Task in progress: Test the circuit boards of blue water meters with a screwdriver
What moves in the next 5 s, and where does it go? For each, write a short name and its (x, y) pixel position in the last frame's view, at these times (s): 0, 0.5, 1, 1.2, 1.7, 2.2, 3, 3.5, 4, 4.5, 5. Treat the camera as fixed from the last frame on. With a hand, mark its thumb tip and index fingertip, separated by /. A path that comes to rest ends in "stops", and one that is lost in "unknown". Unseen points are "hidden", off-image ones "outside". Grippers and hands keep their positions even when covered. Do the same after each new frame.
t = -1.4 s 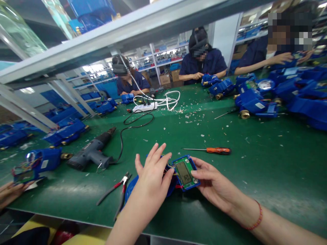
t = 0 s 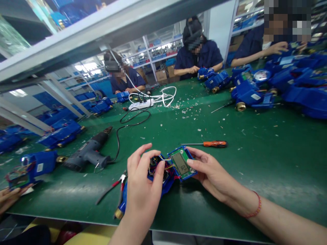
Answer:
blue LCD circuit board module: (182, 163) (188, 164) (187, 163) (188, 164) (189, 163) (188, 163) (187, 162) (171, 233) outside outside outside
left hand: (160, 163)/(162, 160) (175, 180)/(181, 176) (176, 192)/(183, 198) (169, 170)/(162, 148) (176, 167)/(172, 161) (176, 166)/(176, 168) (175, 168)/(177, 174) unknown
right hand: (185, 162)/(182, 150) (191, 158)/(186, 159) (189, 158)/(183, 153) (190, 158)/(182, 150) (192, 157)/(184, 151) (192, 156)/(185, 155) (192, 164)/(189, 140) outside outside (184, 217)/(174, 221) (181, 232)/(178, 239)

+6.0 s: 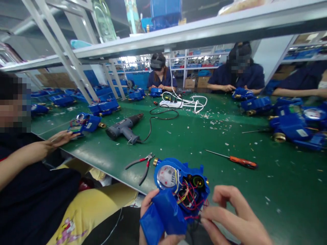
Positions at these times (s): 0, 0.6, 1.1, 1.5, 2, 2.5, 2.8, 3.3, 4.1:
blue LCD circuit board module: (163, 216) (165, 204) (158, 198) (153, 192) (152, 194) (157, 174) (158, 180) (158, 184) hidden
left hand: (185, 233)/(157, 193) (178, 222)/(159, 182) unknown
right hand: (205, 217)/(199, 216) (184, 169)/(179, 177) (183, 154)/(177, 160) (174, 186)/(174, 185) (180, 177)/(180, 180) (176, 158)/(175, 160) (182, 173)/(177, 175) (187, 182)/(181, 182) (140, 137)/(141, 137)

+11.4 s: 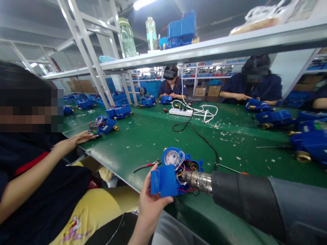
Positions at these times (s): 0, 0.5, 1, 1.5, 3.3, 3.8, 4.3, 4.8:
blue LCD circuit board module: (165, 182) (171, 189) (174, 195) (177, 200) (193, 213) (191, 210) (191, 210) (188, 211)
red and gray cutting pliers: (148, 166) (148, 166) (148, 166) (149, 184) (217, 205) (212, 204) (210, 203) (214, 200)

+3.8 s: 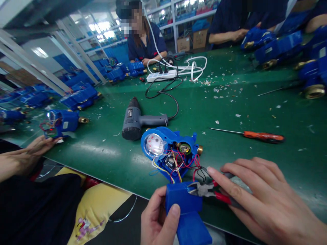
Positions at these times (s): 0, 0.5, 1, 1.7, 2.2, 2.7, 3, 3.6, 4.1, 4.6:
blue LCD circuit board module: (187, 211) (187, 213) (182, 214) (205, 205) (208, 206) (207, 207) (206, 210) (201, 211) (196, 212) (197, 214)
red and gray cutting pliers: (213, 193) (212, 193) (216, 190) (223, 196) (221, 192) (222, 191) (222, 193) (223, 191) (222, 190) (235, 180)
left hand: (181, 200)/(175, 190) (178, 202)/(172, 190) (175, 203)/(169, 189) (197, 203)/(186, 197) (199, 201)/(181, 189) (198, 205)/(180, 187) (196, 205)/(177, 187) (192, 202)/(182, 186) (191, 200)/(182, 184) (190, 200)/(182, 185)
right hand: (231, 187)/(212, 174) (228, 184)/(209, 175) (233, 187)/(213, 176) (242, 206)/(228, 178) (237, 194)/(222, 174) (237, 189)/(222, 175) (234, 191)/(220, 178) (241, 190)/(218, 171) (237, 186)/(216, 170) (250, 185)/(225, 159)

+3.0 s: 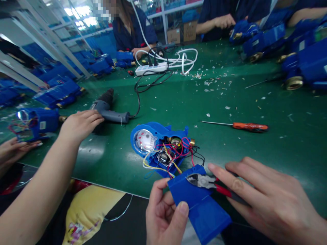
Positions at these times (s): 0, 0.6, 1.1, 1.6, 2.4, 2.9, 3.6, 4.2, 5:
blue LCD circuit board module: (199, 202) (193, 204) (189, 206) (190, 208) (191, 210) (187, 211) (186, 187) (187, 185) (188, 183)
red and gray cutting pliers: (214, 184) (215, 182) (213, 182) (224, 171) (214, 186) (252, 186) (241, 194) (212, 187) (215, 187)
left hand: (189, 199)/(170, 183) (185, 196)/(175, 181) (183, 195)/(175, 179) (182, 195)/(175, 180) (184, 196)/(176, 181) (177, 197)/(172, 184) (180, 192)/(176, 183) (181, 190)/(178, 184) (179, 193)/(180, 186)
right hand: (225, 181)/(211, 170) (231, 180)/(210, 163) (228, 177)/(207, 163) (239, 174)/(216, 151) (235, 184)/(210, 169) (264, 185)/(239, 165) (247, 204)/(232, 172) (234, 193)/(209, 171) (235, 192)/(211, 175)

